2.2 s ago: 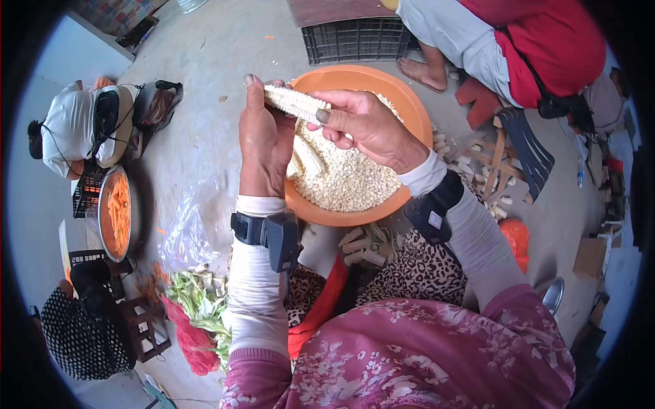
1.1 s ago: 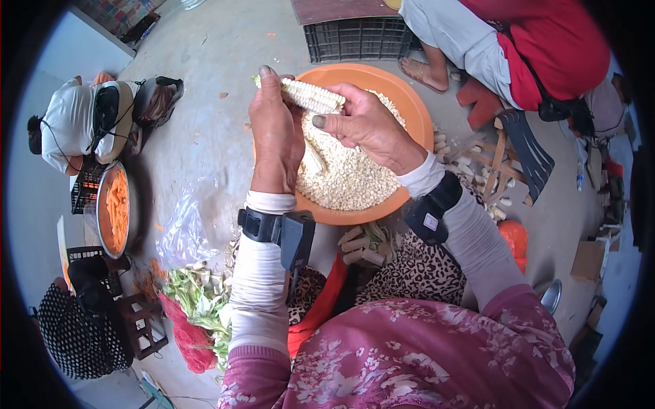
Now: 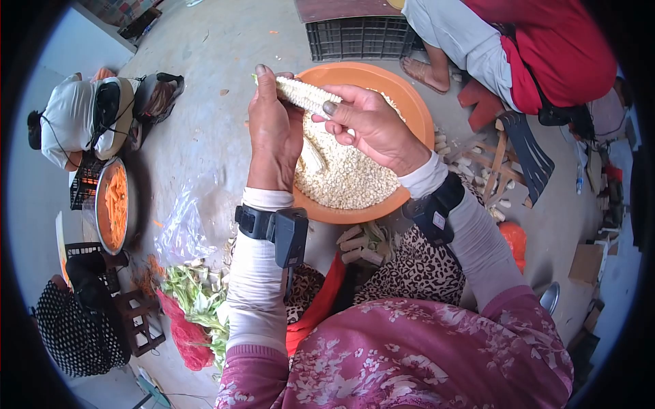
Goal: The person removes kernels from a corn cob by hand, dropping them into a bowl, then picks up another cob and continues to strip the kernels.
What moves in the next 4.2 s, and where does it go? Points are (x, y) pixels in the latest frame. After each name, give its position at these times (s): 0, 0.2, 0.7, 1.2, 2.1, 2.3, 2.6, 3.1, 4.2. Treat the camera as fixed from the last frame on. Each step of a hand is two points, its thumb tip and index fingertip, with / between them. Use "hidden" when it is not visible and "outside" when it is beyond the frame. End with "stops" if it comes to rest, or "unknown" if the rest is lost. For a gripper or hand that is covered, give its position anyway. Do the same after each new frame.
slender white corn cob: (302, 94) (304, 93) (304, 92) (304, 91) (309, 93) (308, 92) (312, 92) (315, 92) (326, 92)
left hand: (256, 70)/(287, 76) (259, 70)/(289, 76) (263, 70)/(290, 76) (259, 72)/(288, 76) (270, 69)/(298, 77) (265, 71)/(293, 77) (268, 69)/(296, 76) (273, 69)/(302, 76) (290, 70)/(319, 78)
right hand: (331, 107)/(314, 94) (329, 116)/(316, 95) (331, 98)/(320, 93) (335, 99)/(319, 93) (333, 96)/(322, 97) (323, 110)/(319, 95) (327, 106)/(321, 95) (329, 100)/(324, 100) (333, 102)/(334, 104)

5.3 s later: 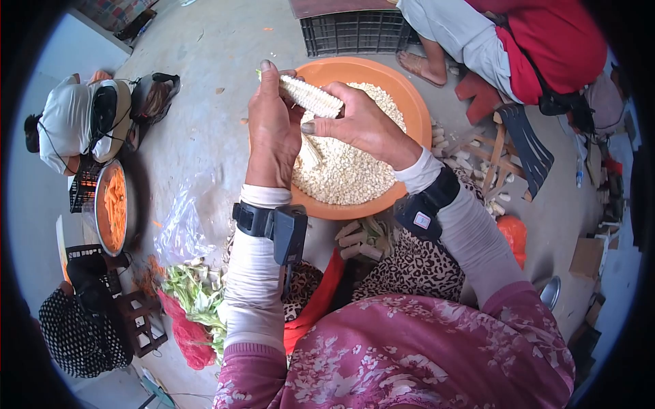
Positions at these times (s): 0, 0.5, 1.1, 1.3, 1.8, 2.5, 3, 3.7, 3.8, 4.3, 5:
slender white corn cob: (305, 95) (298, 106) (299, 114) (303, 111) (297, 112) (303, 115) (305, 115) (306, 116) (308, 116) (312, 119) (303, 114)
left hand: (263, 66)/(292, 74) (253, 65)/(284, 78) (275, 57)/(304, 82) (280, 57)/(307, 81) (277, 56)/(300, 84) (287, 58)/(304, 88) (285, 57)/(308, 88) (282, 60)/(311, 84) (285, 60)/(315, 84) (293, 61)/(325, 88) (270, 66)/(300, 86)
right hand: (306, 126)/(313, 101) (301, 127)/(336, 130) (307, 140)/(328, 152) (303, 136)/(327, 150) (304, 132)/(320, 154) (308, 130)/(328, 150) (315, 109)/(326, 150) (319, 106)/(326, 136) (316, 104)/(329, 136) (320, 98)/(322, 128) (330, 106)/(332, 116)

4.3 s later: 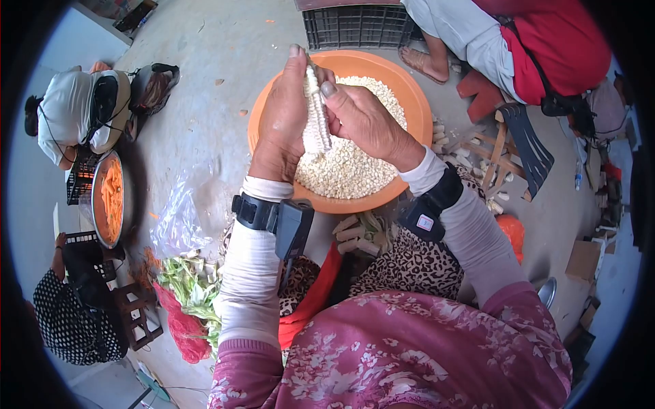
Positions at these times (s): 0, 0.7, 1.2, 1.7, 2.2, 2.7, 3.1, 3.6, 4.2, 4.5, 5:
slender white corn cob: (315, 110) (306, 105) (309, 102) (315, 78) (326, 86) (330, 84) (335, 83) (338, 81) (332, 78) (313, 84) (333, 150)
left hand: (297, 50)/(329, 79) (274, 55)/(303, 77) (270, 54)/(305, 73) (283, 53)/(312, 62) (286, 52)/(306, 91) (338, 78)/(333, 96) (329, 70)/(334, 93) (322, 70)/(327, 93) (346, 83)/(349, 82) (317, 79)/(326, 76) (341, 162)/(347, 146)
right hand: (325, 88)/(325, 120) (333, 97)/(335, 108) (313, 120)/(314, 127) (324, 109)/(332, 103) (338, 114)/(341, 106) (345, 117)/(353, 115) (344, 117)/(351, 114) (348, 114)/(352, 118) (347, 106)/(359, 91) (343, 96)/(348, 89) (366, 79)/(370, 78)

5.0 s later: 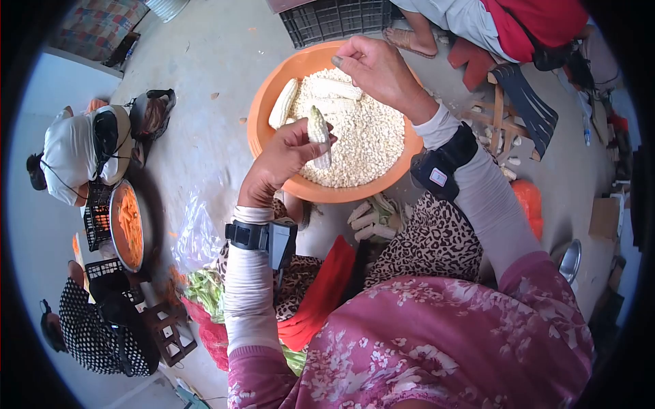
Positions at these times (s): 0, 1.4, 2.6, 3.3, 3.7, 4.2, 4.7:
short thick white corn cob: (291, 149) (291, 149) (315, 130) (305, 110) (256, 100) (295, 105) (362, 145)
left hand: (328, 147)/(333, 131) (311, 136)/(305, 130) (302, 152)/(296, 149) (310, 137)/(287, 101) (257, 92)/(254, 91) (293, 96)/(297, 96) (350, 134)/(355, 155)
right hand: (336, 62)/(341, 61) (295, 169)/(283, 153) (320, 139)/(298, 125) (295, 93)/(287, 115) (331, 84)/(328, 92) (301, 117)/(292, 99) (366, 158)/(353, 136)

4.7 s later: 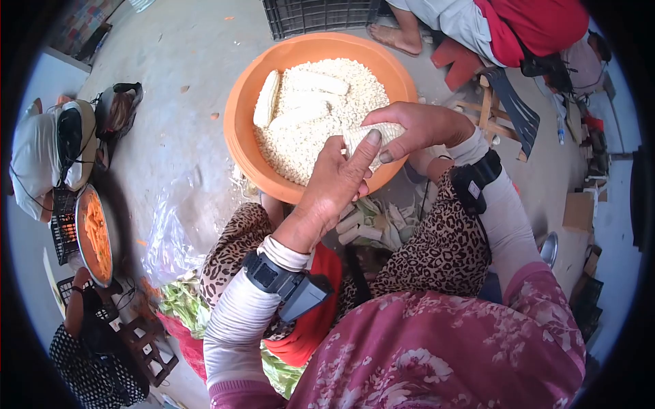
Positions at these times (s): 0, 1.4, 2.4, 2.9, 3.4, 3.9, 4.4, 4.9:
short thick white corn cob: (372, 144) (398, 93) (411, 91) (408, 91) (402, 91) (402, 88) (394, 85) (389, 122)
left hand: (375, 133)/(371, 156) (409, 102)/(406, 129) (422, 128)/(400, 115) (418, 122)/(398, 109) (409, 119)/(396, 117) (429, 128)/(423, 133) (366, 97)/(377, 95) (337, 92)/(339, 89)
right hand: (387, 160)/(362, 134) (393, 56)/(385, 61) (417, 51)/(406, 56) (413, 53)/(403, 58) (411, 53)/(399, 59) (406, 49)/(392, 53) (407, 46)/(397, 49) (369, 94)/(360, 85)

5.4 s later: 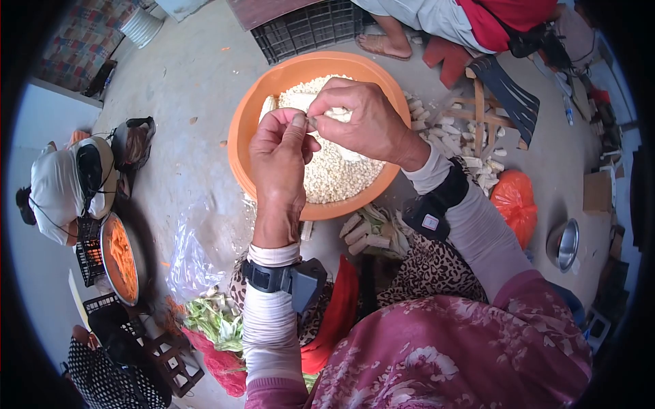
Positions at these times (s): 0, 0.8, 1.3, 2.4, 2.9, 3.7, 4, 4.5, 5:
short thick white corn cob: (346, 135) (352, 156) hidden (342, 119) (345, 109) stops
left hand: (301, 115)/(305, 118) (273, 120)/(274, 124) (272, 137)/(267, 146) (334, 124)/(343, 146) (310, 113)/(337, 131) (319, 125)/(339, 139) (304, 114)/(336, 128) (311, 124)/(332, 133) (302, 115)/(321, 130)
right hand: (325, 122)/(320, 117) (328, 150)/(328, 148) (342, 263)/(341, 259) (347, 68)/(336, 80) (353, 62)/(343, 75) (349, 60)/(342, 72) stops

